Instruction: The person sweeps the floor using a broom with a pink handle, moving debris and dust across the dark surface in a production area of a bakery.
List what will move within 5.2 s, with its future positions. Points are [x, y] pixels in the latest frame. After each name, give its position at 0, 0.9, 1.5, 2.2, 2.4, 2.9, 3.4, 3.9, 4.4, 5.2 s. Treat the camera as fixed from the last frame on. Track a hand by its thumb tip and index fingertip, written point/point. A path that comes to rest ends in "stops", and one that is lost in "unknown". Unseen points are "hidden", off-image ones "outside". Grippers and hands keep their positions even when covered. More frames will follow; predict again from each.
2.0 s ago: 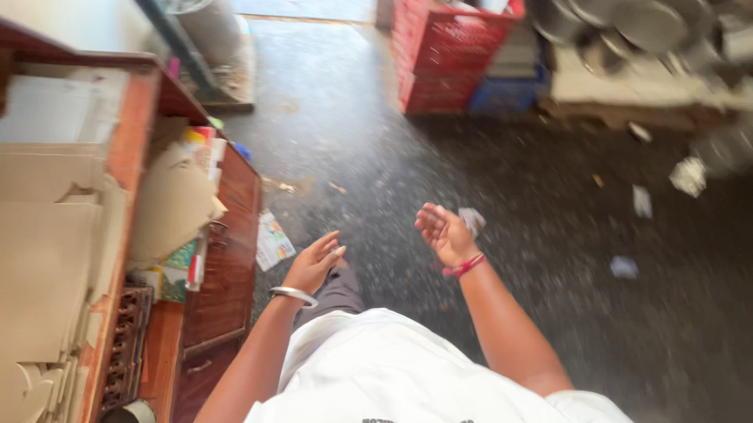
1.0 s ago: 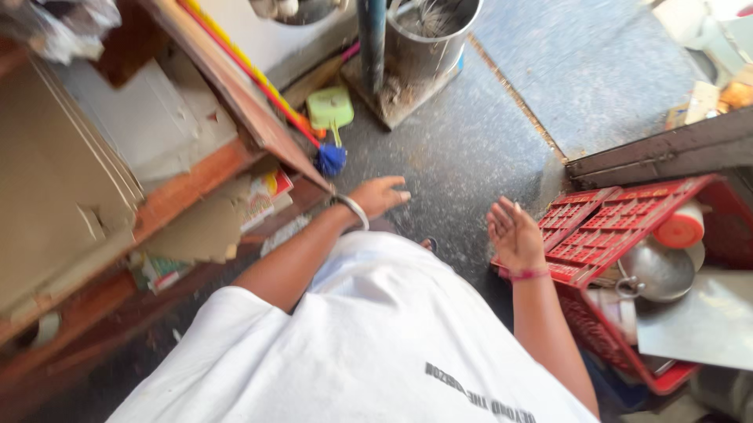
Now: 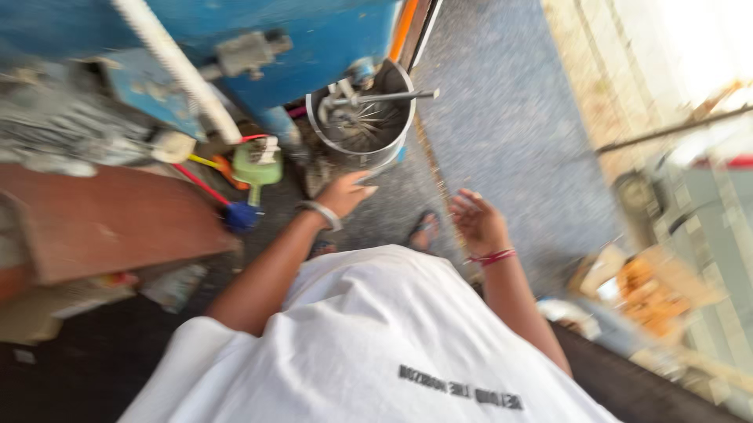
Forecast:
grass broom with pink handle: [296, 113] [296, 113] [296, 113] [296, 113] [296, 113] [278, 119] [270, 99] [223, 85] [259, 188] [214, 177]
left hand: [372, 191]/[368, 173] [317, 249]/[298, 240] [210, 307]/[202, 291] [274, 251]/[269, 246] [263, 222]/[258, 218] [256, 236]/[252, 228] [241, 234]/[238, 228] [257, 285]/[257, 285] [170, 280]/[132, 303] [105, 250]/[100, 246]
right hand: [476, 195]/[462, 192] [367, 187]/[357, 198] [273, 239]/[270, 244] [269, 201]/[266, 200] [244, 176]/[245, 173] [221, 151]/[210, 139] [194, 94]/[204, 91] [192, 102]/[200, 94] [206, 187]/[207, 169] [180, 195]/[169, 186]

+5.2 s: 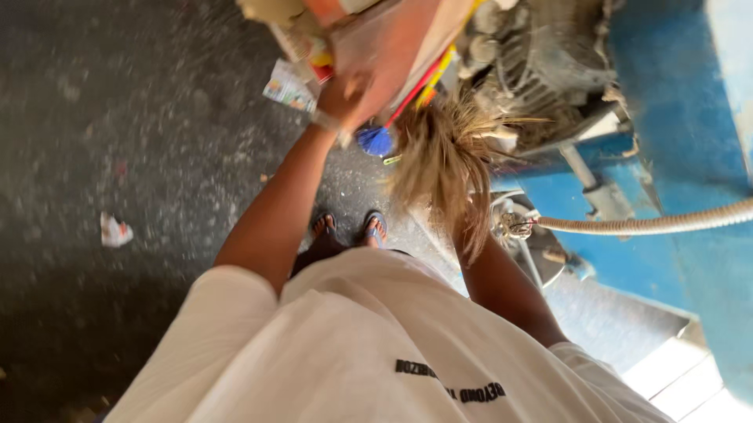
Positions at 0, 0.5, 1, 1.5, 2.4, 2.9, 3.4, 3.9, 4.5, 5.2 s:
grass broom with pink handle: [453, 165] [212, 211] outside outside outside outside outside outside outside outside
left hand: [365, 84]/[365, 76] [233, 273]/[213, 260] outside/[6, 258] outside outside outside outside outside outside outside
right hand: [445, 156]/[448, 140] [224, 180]/[214, 164] outside [167, 172]/[178, 161] outside outside outside outside outside outside

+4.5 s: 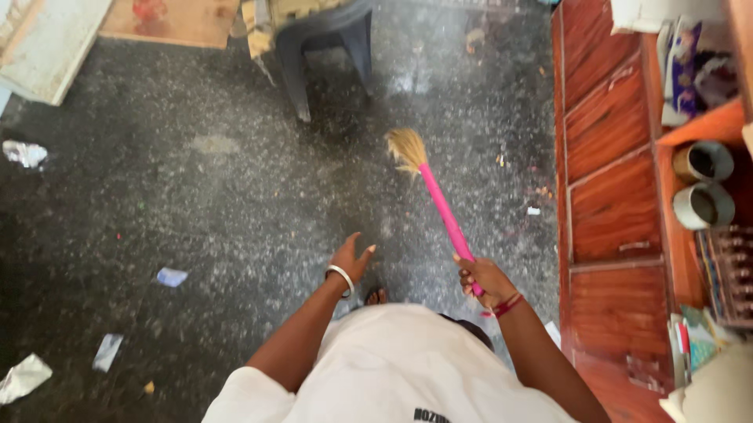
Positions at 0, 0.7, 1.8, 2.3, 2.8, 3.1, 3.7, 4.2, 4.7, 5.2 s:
grass broom with pink handle: [429, 180] [494, 49] outside outside outside outside outside outside outside outside
left hand: [374, 249]/[357, 233] [438, 110]/[420, 97] outside outside outside outside outside outside outside outside
right hand: [457, 260]/[467, 269] [524, 114]/[533, 122] outside outside outside outside outside outside outside outside

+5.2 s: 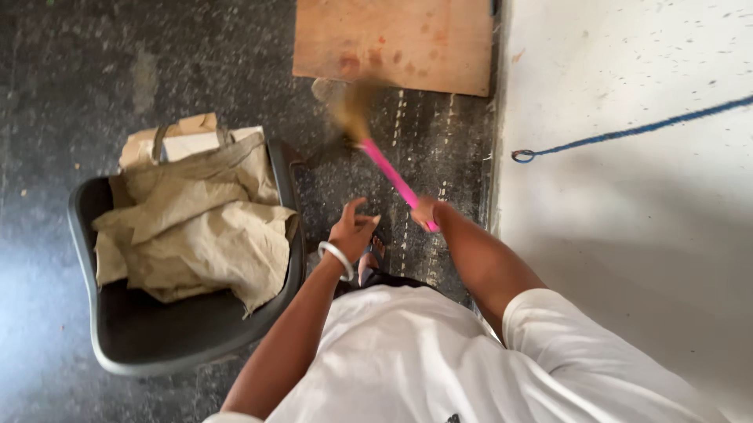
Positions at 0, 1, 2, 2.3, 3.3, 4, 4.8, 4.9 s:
grass broom with pink handle: [372, 150] [264, 79] outside outside outside outside outside outside
left hand: [375, 222]/[360, 203] [267, 109]/[249, 95] outside outside outside outside outside outside
right hand: [423, 226]/[421, 226] [358, 126]/[359, 126] outside outside outside outside outside outside

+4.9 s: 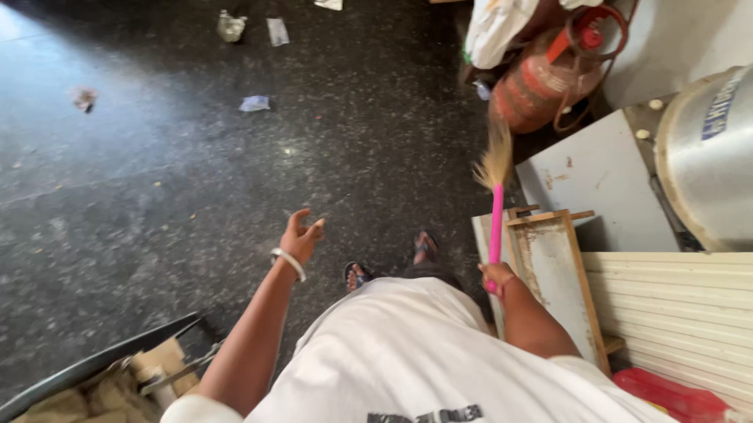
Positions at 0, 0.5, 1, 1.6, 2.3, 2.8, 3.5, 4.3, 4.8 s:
grass broom with pink handle: [498, 190] [445, 117] [500, 110] [511, 125] [466, 127] [334, 149] [335, 291] [349, 265] [306, 203]
left hand: [317, 221]/[304, 211] [353, 237]/[338, 230] [401, 185]/[383, 178] [421, 172]/[400, 167] [419, 170]/[396, 167] [397, 184]/[402, 189] [371, 243]/[378, 245] [391, 209]/[387, 227] [375, 185]/[370, 182]
right hand: [470, 258]/[476, 263] [485, 200]/[487, 196] [511, 172]/[517, 174] [516, 170]/[522, 174] [486, 179]/[499, 177] [424, 216]/[420, 210] [377, 260]/[384, 260] [408, 205]/[410, 203] [366, 186]/[362, 190]

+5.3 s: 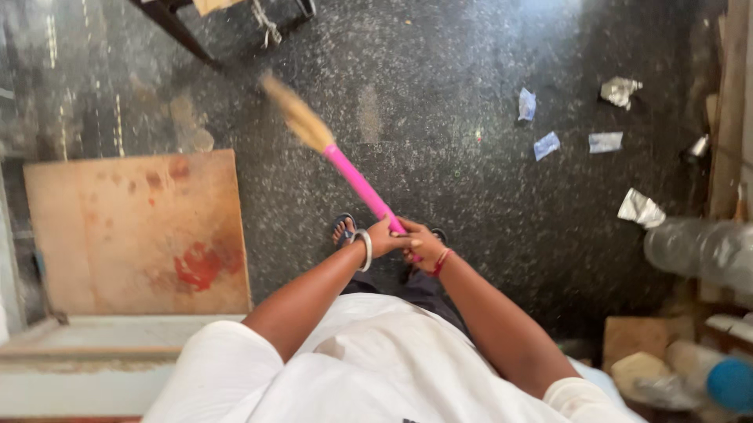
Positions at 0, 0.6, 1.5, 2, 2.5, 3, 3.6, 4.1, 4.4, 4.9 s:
grass broom with pink handle: [333, 154] [479, 136] [554, 145] [479, 178] [615, 141] [370, 144] [391, 60] [226, 121] [219, 97] [274, 27]
small blue plastic wrapper: [527, 105] [527, 105] [527, 105] [527, 105] [640, 81] outside stops
left hand: [412, 244]/[402, 227] [507, 220]/[502, 207] [471, 230]/[469, 229] [480, 234]/[475, 232] [471, 226]/[466, 225] [431, 204]/[420, 210] [322, 175]/[331, 179] [293, 171]/[302, 175] [275, 173]/[285, 180] [304, 87]/[310, 89]
right hand: [393, 236]/[389, 220] [502, 207]/[496, 201] [561, 209]/[562, 209] [543, 270]/[539, 252] [596, 206]/[600, 205] [447, 226]/[441, 206] [405, 112]/[403, 112] [315, 162]/[313, 160] [263, 119]/[262, 119] [307, 80]/[311, 79]

